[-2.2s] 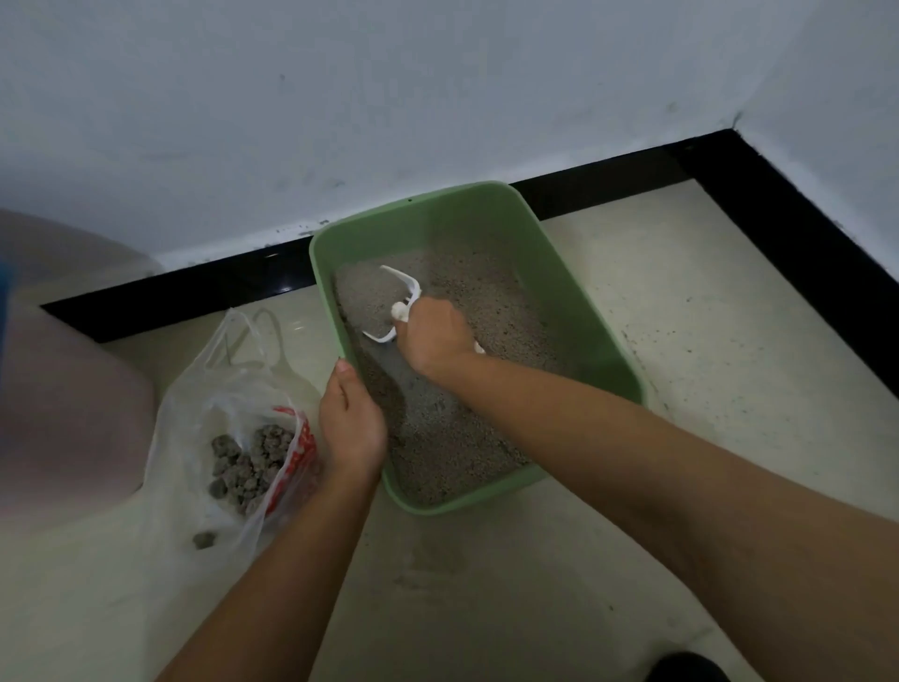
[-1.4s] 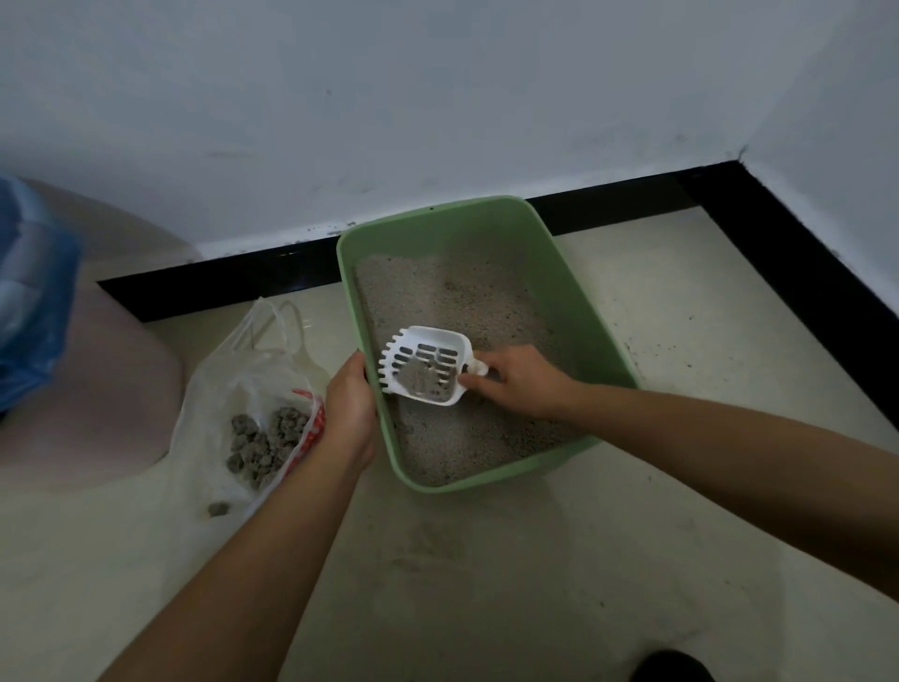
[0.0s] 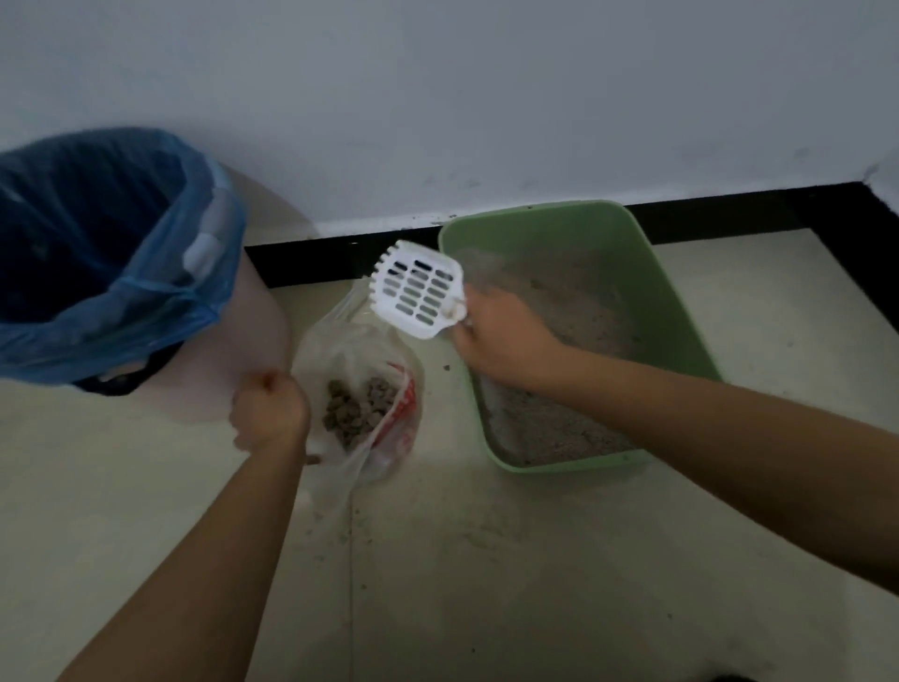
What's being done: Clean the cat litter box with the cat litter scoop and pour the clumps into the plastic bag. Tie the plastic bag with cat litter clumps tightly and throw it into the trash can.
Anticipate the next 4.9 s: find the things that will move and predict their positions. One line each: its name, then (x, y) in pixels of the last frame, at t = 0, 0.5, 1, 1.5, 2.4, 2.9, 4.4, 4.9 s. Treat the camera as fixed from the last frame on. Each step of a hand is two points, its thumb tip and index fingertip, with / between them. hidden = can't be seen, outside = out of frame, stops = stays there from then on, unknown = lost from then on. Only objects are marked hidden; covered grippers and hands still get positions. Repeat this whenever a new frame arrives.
white slotted litter scoop: (426, 295) (350, 372) (498, 266) (759, 329) (713, 354) stops
clear plastic bag with red print: (354, 405) (348, 409) (349, 399) (349, 399) (349, 399) (340, 377) (367, 316) (390, 405)
left hand: (272, 380)/(275, 386) (270, 416)/(279, 413) (388, 347)/(361, 328) (512, 344)/(459, 321) (308, 422)/(235, 417) (256, 335)/(234, 311) (311, 197)/(343, 230) (381, 347)/(376, 316)
right hand: (454, 311)/(452, 308) (415, 375)/(389, 350) (516, 306)/(514, 298) (752, 356)/(760, 365) (372, 311)/(394, 276) (330, 235)/(333, 258) (416, 247)/(411, 282) (422, 343)/(427, 351)

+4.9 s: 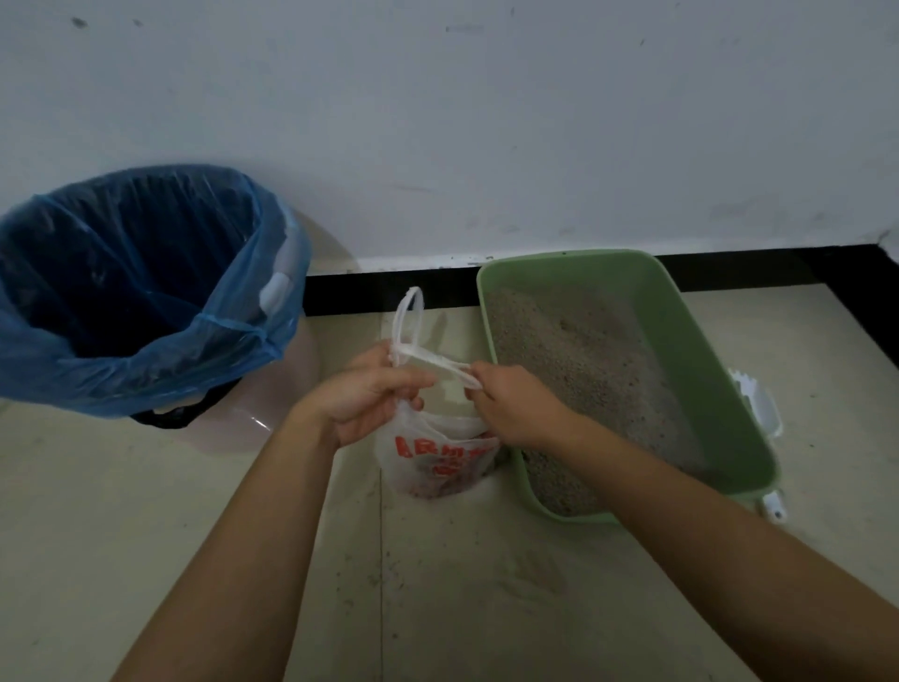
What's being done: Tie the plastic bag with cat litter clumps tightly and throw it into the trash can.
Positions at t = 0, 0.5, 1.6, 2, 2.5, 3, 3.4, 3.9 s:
clear plastic bag with red print: (437, 447) (442, 443) (445, 424) (439, 422) (433, 424) (441, 421) (434, 434) (438, 432)
left hand: (438, 391)/(431, 359) (422, 324)/(426, 345) (417, 336)/(434, 331) (424, 347)/(448, 344) (374, 319)/(394, 310) (393, 315)/(422, 319) (327, 399)/(339, 402) (350, 359)/(374, 358)
right hand: (469, 385)/(471, 393) (472, 387)/(465, 388) (471, 408)/(470, 409) (441, 375)/(440, 358) (455, 391)/(464, 411) (469, 304)/(448, 319) (521, 328)/(513, 365) (498, 304)/(511, 326)

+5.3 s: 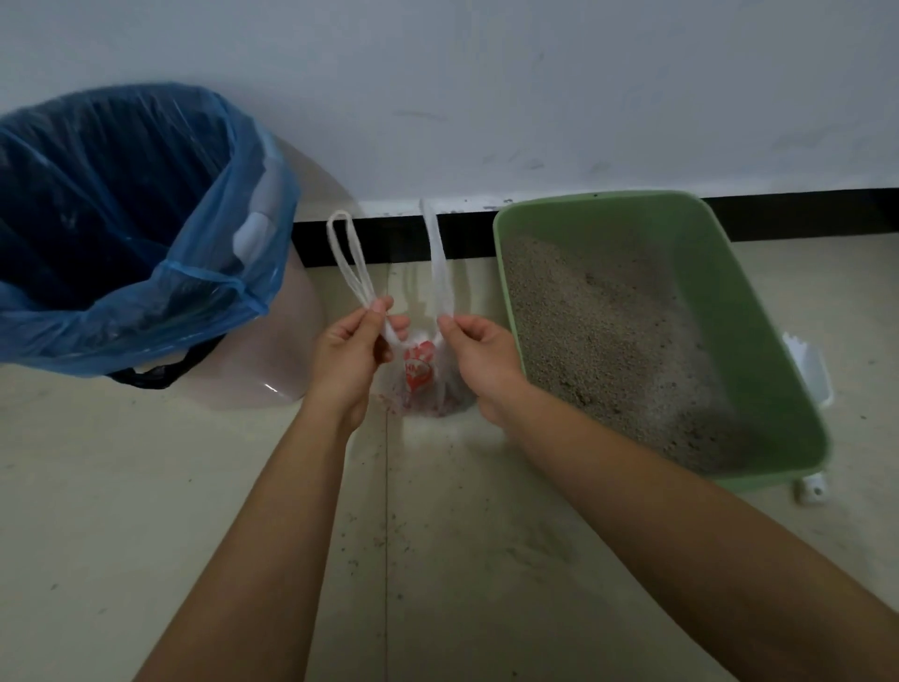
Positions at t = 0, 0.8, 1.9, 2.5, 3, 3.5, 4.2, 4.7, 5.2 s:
clear plastic bag with red print: (427, 374) (436, 374) (439, 377) (422, 376) (439, 407) (438, 415) (439, 404) (442, 405) (435, 397)
left hand: (382, 307)/(395, 305) (413, 321)/(428, 327) (411, 314)/(408, 333) (405, 353)/(376, 347) (383, 355)/(373, 354) (388, 360)/(387, 347) (398, 364)/(381, 355) (409, 358)/(395, 352) (360, 314)/(378, 342)
right hand: (441, 321)/(442, 321) (441, 347)/(444, 336) (514, 276)/(500, 299) (427, 373)/(420, 323) (422, 380)/(427, 373) (408, 376)/(398, 350) (433, 333)/(421, 305) (423, 354)/(419, 341) (447, 333)/(443, 325)

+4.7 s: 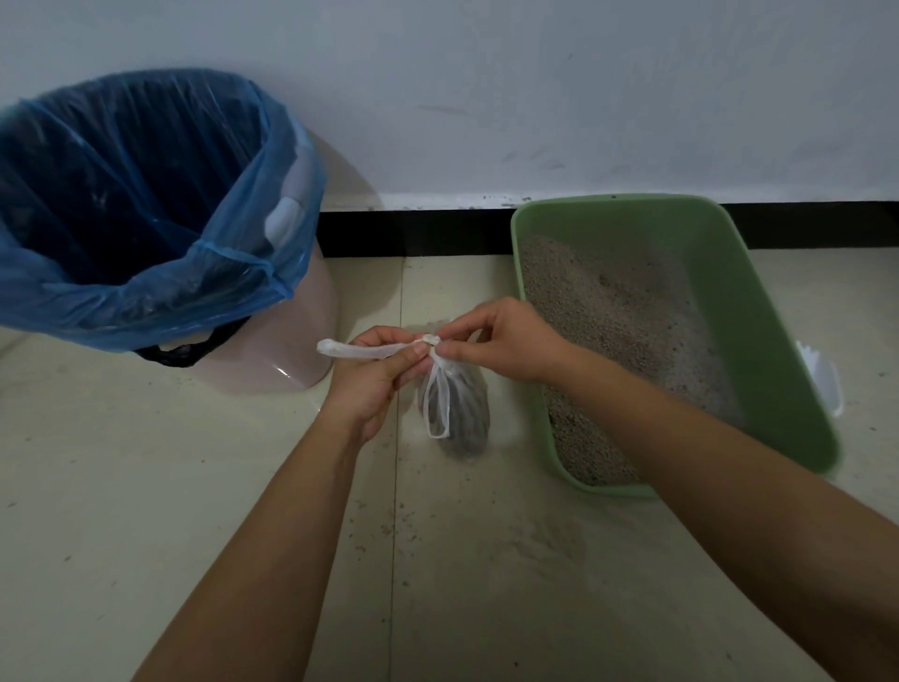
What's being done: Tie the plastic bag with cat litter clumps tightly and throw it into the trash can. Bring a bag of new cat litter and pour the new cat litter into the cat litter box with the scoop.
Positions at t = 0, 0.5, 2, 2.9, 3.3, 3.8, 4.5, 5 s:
clear plastic bag with red print: (454, 398) (447, 390) outside (206, 257) (206, 257) (206, 257) (206, 257) hidden
left hand: (425, 349)/(412, 343) (379, 303)/(396, 332) outside outside/(19, 154) (20, 131)/outside unknown
right hand: (440, 346)/(436, 333) (464, 326)/(460, 318) outside (215, 109)/(220, 100) (240, 105)/(265, 56) unknown

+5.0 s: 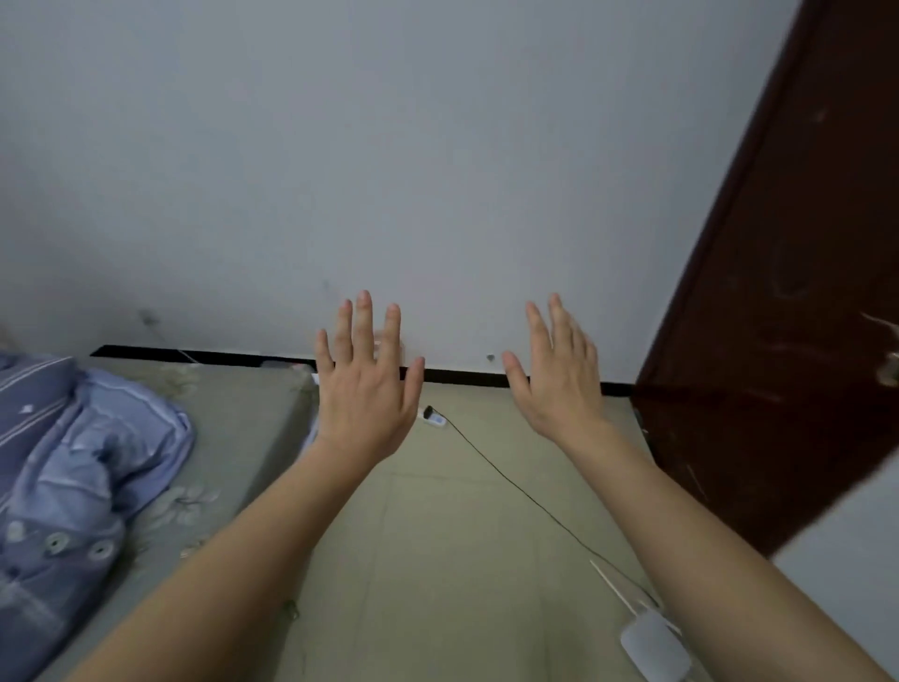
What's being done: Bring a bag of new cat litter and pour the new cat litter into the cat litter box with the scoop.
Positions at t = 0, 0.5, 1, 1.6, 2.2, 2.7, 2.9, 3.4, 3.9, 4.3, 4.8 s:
blue, white and orange cat litter bag: (379, 365) (379, 365) (379, 365) (379, 365) (377, 362) (379, 385) (377, 369) (410, 326) (486, 316) (570, 468) outside
left hand: (415, 360)/(385, 313) (401, 308)/(381, 286) (391, 234)/(374, 223) (350, 249)/(342, 247) (357, 330)/(345, 337) (356, 353)/(355, 358) (355, 337)/(355, 342) (383, 283)/(379, 284) (451, 253)/(436, 262) (554, 364)/(541, 363) outside
right hand: (511, 353)/(535, 306) (472, 303)/(483, 276) (437, 238)/(443, 224) (387, 255)/(394, 257) (385, 331)/(390, 345) (390, 356)/(388, 361) (396, 342)/(392, 347) (424, 292)/(417, 297) (483, 287)/(465, 301) (567, 446)/(527, 450) outside

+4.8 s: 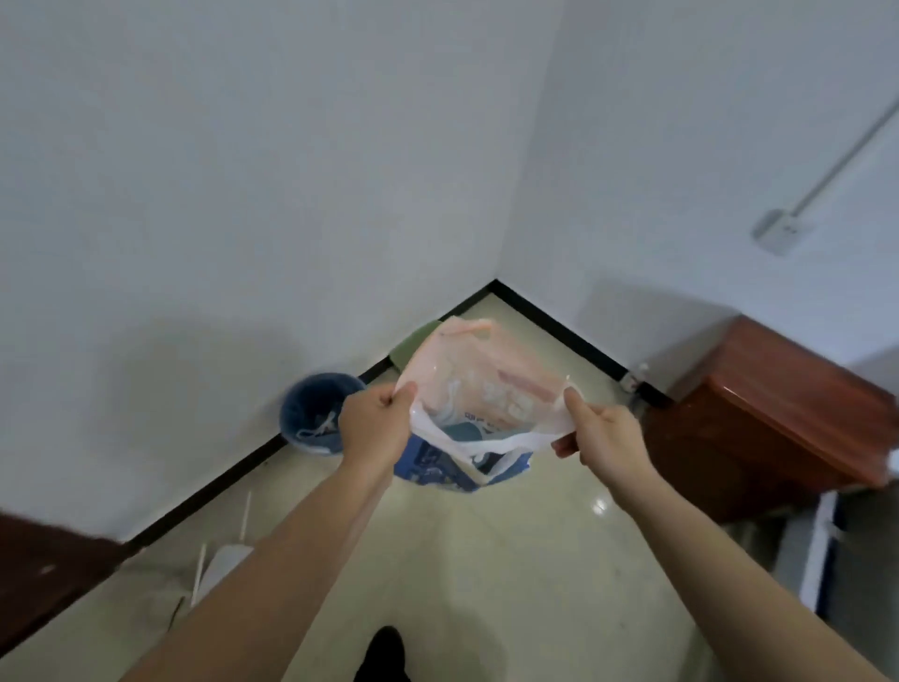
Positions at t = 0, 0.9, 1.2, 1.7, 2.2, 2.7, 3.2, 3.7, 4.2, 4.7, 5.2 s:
blue, white and orange cat litter bag: (475, 408) (534, 381) (527, 391) (525, 401) (526, 407) (526, 397) (522, 403) (525, 410) stops
left hand: (409, 383)/(407, 412) (534, 340)/(530, 352) (515, 363)/(515, 369) (509, 383)/(514, 383) (514, 380)/(525, 382) (520, 368)/(521, 357) (528, 378)/(516, 377) (517, 384)/(522, 386) (530, 396)/(530, 397) (518, 401)/(523, 397) (522, 387)/(526, 400)
right hand: (573, 389)/(557, 439) (593, 357)/(581, 375) (570, 382)/(559, 395) (562, 381)/(561, 387) (556, 400)/(546, 394) (545, 379)/(552, 375) (545, 393)/(546, 385) (542, 388)/(537, 393) (550, 395)/(567, 413) (548, 410)/(545, 406) (550, 403)/(540, 411)

